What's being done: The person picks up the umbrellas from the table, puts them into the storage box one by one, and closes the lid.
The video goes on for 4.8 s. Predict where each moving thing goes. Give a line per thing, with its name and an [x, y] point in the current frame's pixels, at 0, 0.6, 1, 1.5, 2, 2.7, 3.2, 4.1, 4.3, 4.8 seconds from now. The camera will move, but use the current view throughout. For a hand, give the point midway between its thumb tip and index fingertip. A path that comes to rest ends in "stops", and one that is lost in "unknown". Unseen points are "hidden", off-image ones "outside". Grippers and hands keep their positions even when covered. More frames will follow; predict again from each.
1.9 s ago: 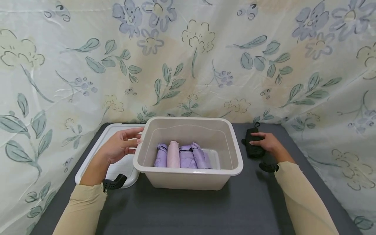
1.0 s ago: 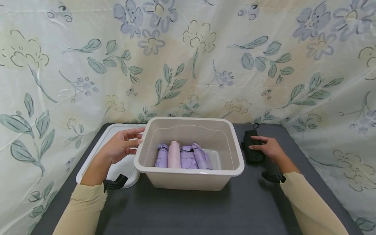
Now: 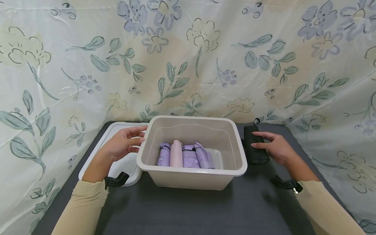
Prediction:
black folded umbrella: [256, 145] [259, 136] [252, 132] [231, 133] [217, 137] [211, 147] [209, 153] [212, 154] [215, 155] [215, 155]
left hand: [148, 134] [148, 133] [148, 133] [148, 134] [148, 133] [148, 133] [148, 133] [147, 132] [141, 134] [127, 145]
right hand: [254, 139] [257, 128] [250, 122] [229, 124] [213, 129] [206, 139] [204, 146] [209, 145] [211, 143] [217, 141]

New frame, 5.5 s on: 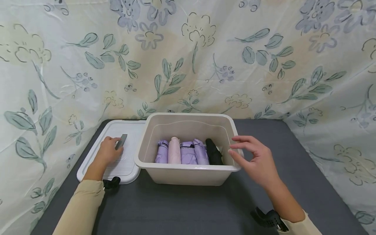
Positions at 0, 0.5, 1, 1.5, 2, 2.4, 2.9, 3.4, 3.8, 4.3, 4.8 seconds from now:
white box lid with gray handle: [117, 149] [117, 149] [116, 148] [113, 147] [112, 146] [110, 144] [110, 140] [113, 136] [115, 132] [127, 126] [153, 126]
left hand: [121, 144] [122, 144] [122, 144] [119, 143] [116, 143] [114, 142] [114, 139] [116, 133] [119, 128] [131, 122] [157, 122]
right hand: [232, 151] [232, 170] [235, 171] [235, 171] [237, 173] stops

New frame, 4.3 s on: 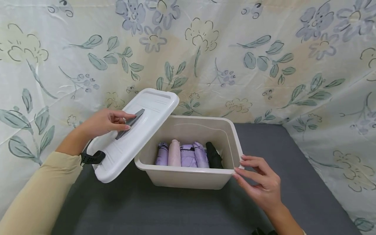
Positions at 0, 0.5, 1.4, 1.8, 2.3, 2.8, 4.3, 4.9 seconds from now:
white box lid with gray handle: [130, 126] [156, 127] [185, 131] [188, 135] [192, 137] stops
left hand: [133, 123] [159, 124] [189, 131] [194, 135] [197, 138] [196, 139] [157, 123] [157, 127]
right hand: [237, 174] [239, 175] [242, 177] [248, 175] [238, 172] stops

